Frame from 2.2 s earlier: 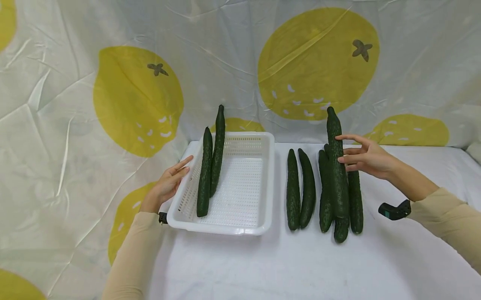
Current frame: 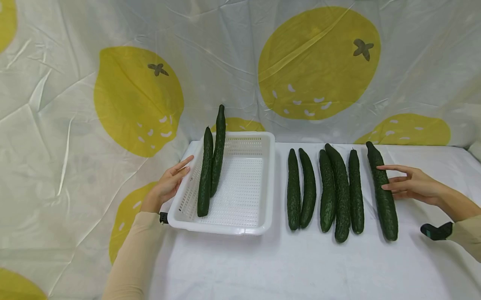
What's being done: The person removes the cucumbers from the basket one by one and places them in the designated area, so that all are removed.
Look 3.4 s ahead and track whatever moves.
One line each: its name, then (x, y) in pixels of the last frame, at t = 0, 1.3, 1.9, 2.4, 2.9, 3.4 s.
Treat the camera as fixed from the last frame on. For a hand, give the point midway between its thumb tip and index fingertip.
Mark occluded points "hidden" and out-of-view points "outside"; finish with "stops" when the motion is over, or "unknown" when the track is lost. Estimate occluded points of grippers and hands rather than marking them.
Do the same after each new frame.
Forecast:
right hand: (378, 177) (367, 177) (361, 153) (316, 129) (275, 124) (244, 128)

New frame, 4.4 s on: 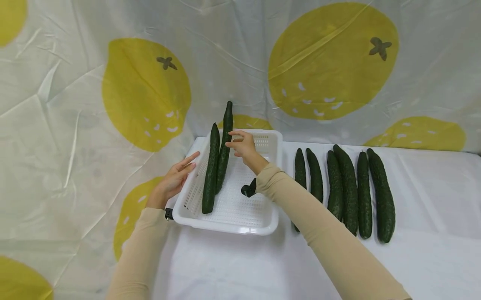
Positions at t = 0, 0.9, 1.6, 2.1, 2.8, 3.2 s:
long dark green cucumber: (225, 148) (226, 147) (228, 148) (227, 148) (231, 150) (238, 148)
right hand: (222, 138) (218, 141) (220, 142) (219, 140) (224, 139) (231, 135)

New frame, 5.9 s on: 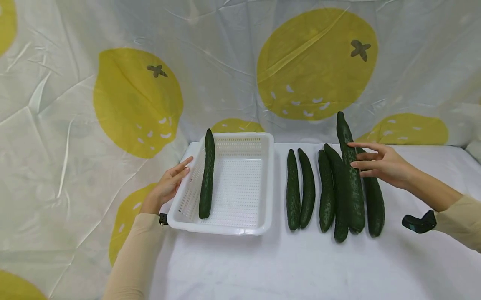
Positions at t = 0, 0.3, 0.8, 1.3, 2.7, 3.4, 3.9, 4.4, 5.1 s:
long dark green cucumber: (352, 172) (366, 176) (387, 183) (395, 187) (395, 192) stops
right hand: (348, 153) (362, 158) (382, 166) (389, 169) (383, 177) (392, 174) (386, 149) (340, 135) (277, 128)

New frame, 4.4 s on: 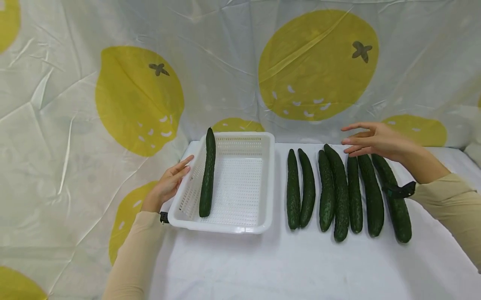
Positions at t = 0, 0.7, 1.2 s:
right hand: (341, 136) (278, 127) (241, 136)

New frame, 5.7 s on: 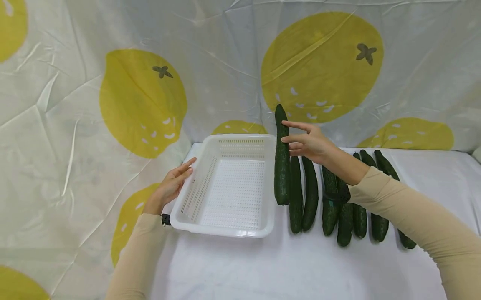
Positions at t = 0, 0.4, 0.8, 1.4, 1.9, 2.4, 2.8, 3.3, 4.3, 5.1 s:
dark green cucumber with a blunt end: (282, 156) (304, 158) (337, 164) (372, 173) (399, 178) (408, 185) (414, 188) (418, 193) (427, 203) (424, 204)
right hand: (279, 130) (300, 133) (330, 136) (367, 144) (392, 151) (400, 158) (406, 162) (409, 169) (414, 179) (410, 180)

